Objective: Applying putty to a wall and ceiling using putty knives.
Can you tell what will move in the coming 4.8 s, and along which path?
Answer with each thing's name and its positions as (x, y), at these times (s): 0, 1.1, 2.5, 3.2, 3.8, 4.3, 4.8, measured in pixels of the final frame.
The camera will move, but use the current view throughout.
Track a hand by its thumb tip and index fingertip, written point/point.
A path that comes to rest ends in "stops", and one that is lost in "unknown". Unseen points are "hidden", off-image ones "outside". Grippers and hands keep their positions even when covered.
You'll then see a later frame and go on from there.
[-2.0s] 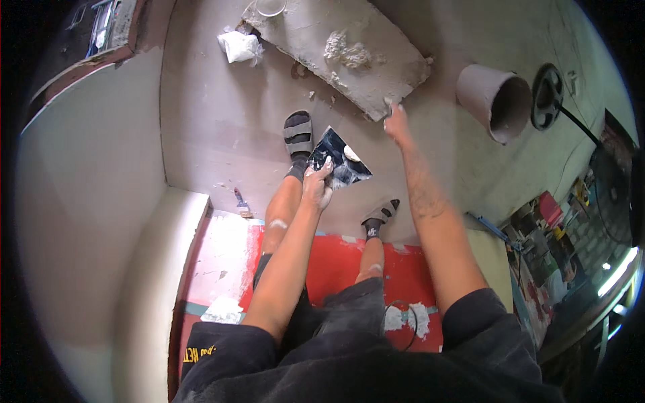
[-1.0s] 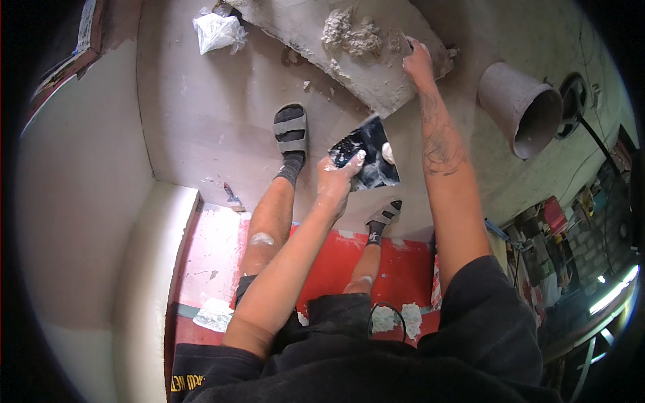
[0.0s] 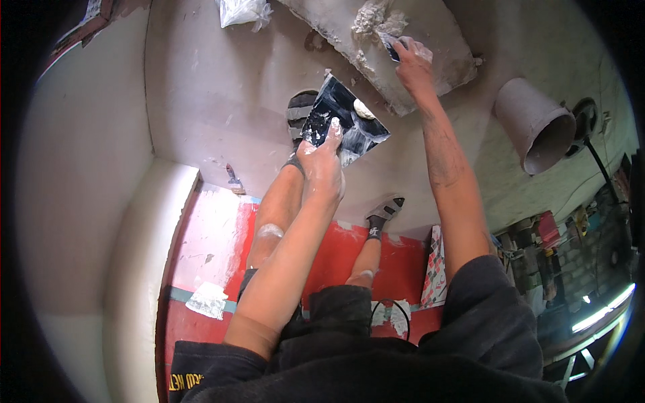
dark metal putty knife: (345, 121) (342, 129) (332, 56) (370, 157) hidden hidden hidden
dark metal putty knife: (391, 46) (405, 49) (359, 55) (445, 182) hidden hidden hidden
left hand: (338, 124)/(334, 125) (336, 132)/(332, 131) (334, 62)/(329, 64) (369, 148)/(367, 142) unknown
right hand: (405, 60)/(394, 42) (410, 54)/(409, 39) (356, 64)/(364, 57) (445, 188)/(438, 163) unknown

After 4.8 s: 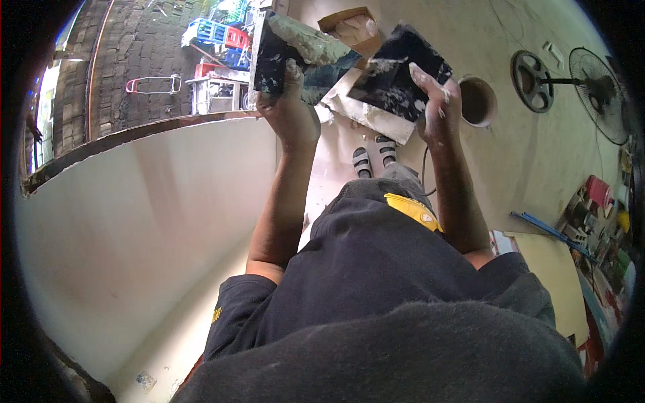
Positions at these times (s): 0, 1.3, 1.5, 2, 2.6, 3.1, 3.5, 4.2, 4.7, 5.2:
dark metal putty knife: (300, 60) (311, 110) (320, 108) (314, 113) (308, 115) (320, 124) (321, 141) (260, 301) (257, 316) (258, 323)
dark metal putty knife: (401, 74) (401, 53) (370, 70) (360, 96) (416, 58) (348, 128) (325, 143) (225, 244) (147, 327) (131, 337)
left hand: (297, 66)/(282, 54) (291, 111)/(300, 104) (302, 108)/(307, 102) (293, 112)/(299, 109) (290, 111)/(297, 108) (309, 117)/(315, 119) (303, 137)/(310, 134) (252, 305)/(252, 296) (259, 323)/(254, 317) (261, 329)/(255, 324)
right hand: (419, 70)/(415, 69) (407, 86)/(402, 85) (387, 92)/(383, 67) (387, 109)/(347, 89) (426, 74)/(417, 65) (375, 120)/(348, 119) (341, 124)/(325, 133) (223, 242)/(214, 236) (146, 327)/(144, 323) (133, 339)/(126, 336)

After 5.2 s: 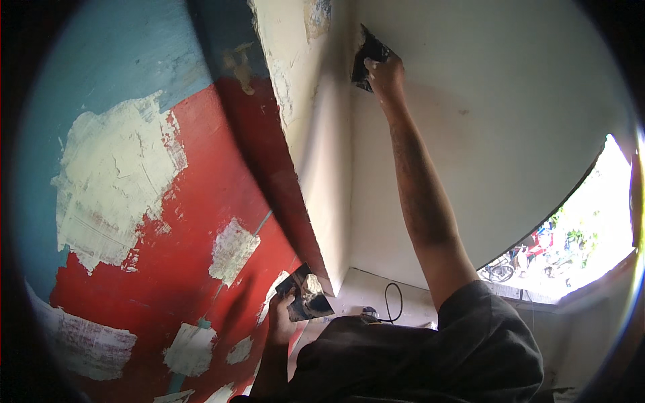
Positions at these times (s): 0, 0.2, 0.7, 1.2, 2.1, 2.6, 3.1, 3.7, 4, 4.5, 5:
dark metal putty knife: (304, 294) (301, 296) (295, 302) (297, 303) (293, 308) (299, 292) (296, 293) (289, 300) (288, 310) (296, 299) (301, 296)
dark metal putty knife: (370, 58) (360, 52) (351, 47) (341, 51) (379, 76) (368, 52) (353, 50) (321, 57) (296, 80) (373, 85) (351, 73)
left hand: (293, 296)/(297, 284) (289, 299)/(293, 287) (283, 305)/(287, 293) (284, 306)/(288, 295) (281, 311)/(285, 297) (285, 295)/(291, 284) (283, 296)/(288, 284) (276, 302)/(280, 290) (274, 310)/(280, 299) (284, 301)/(288, 289) (288, 297)/(292, 285)
right hand: (369, 61)/(373, 50) (362, 56)/(363, 43) (352, 55)/(355, 44) (341, 63)/(348, 47) (379, 83)/(380, 64) (364, 57)/(369, 43) (351, 56)/(357, 42) (322, 70)/(329, 51) (304, 100)/(306, 76) (372, 87)/(378, 71) (349, 83)/(355, 69)

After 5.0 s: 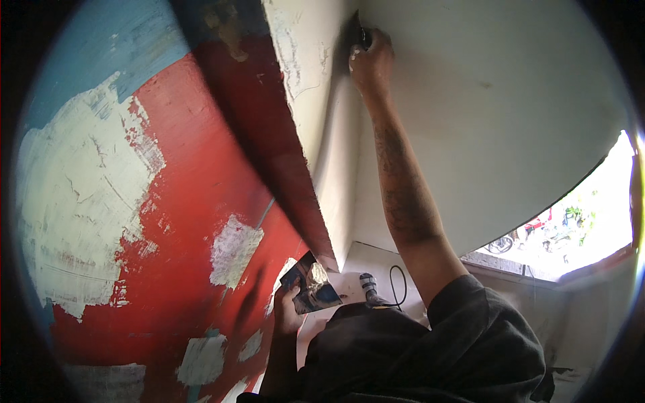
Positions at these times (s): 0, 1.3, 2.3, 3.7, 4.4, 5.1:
dark metal putty knife: (310, 285) (300, 269) (319, 271) (322, 291) (318, 293) (318, 300)
dark metal putty knife: (360, 36) (348, 259) (355, 274) (404, 84) (355, 49) (314, 78)
left hand: (297, 288)/(300, 274) (286, 267)/(282, 255) (310, 263)/(312, 259) (309, 290)/(313, 281) (308, 293)/(311, 283) (306, 300)/(310, 290)
right hand: (358, 47)/(364, 32) (355, 284)/(357, 254) (376, 280)/(347, 267) (401, 87)/(405, 73) (356, 64)/(363, 45) (319, 105)/(326, 69)

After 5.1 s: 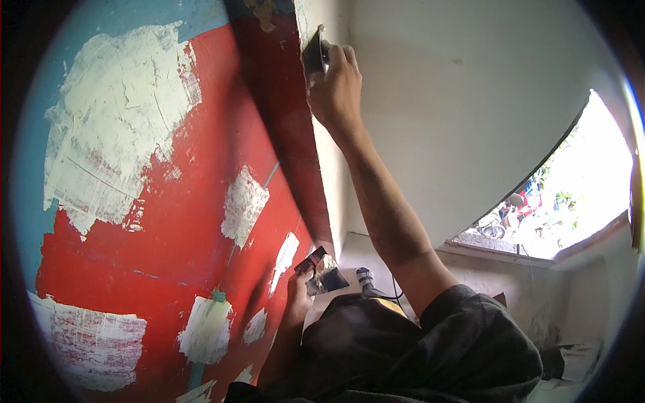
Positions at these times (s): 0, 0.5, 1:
dark metal putty knife: (319, 52) (374, 41) (346, 36)
right hand: (323, 73)/(328, 46) (373, 41)/(374, 27) (345, 47)/(353, 31)

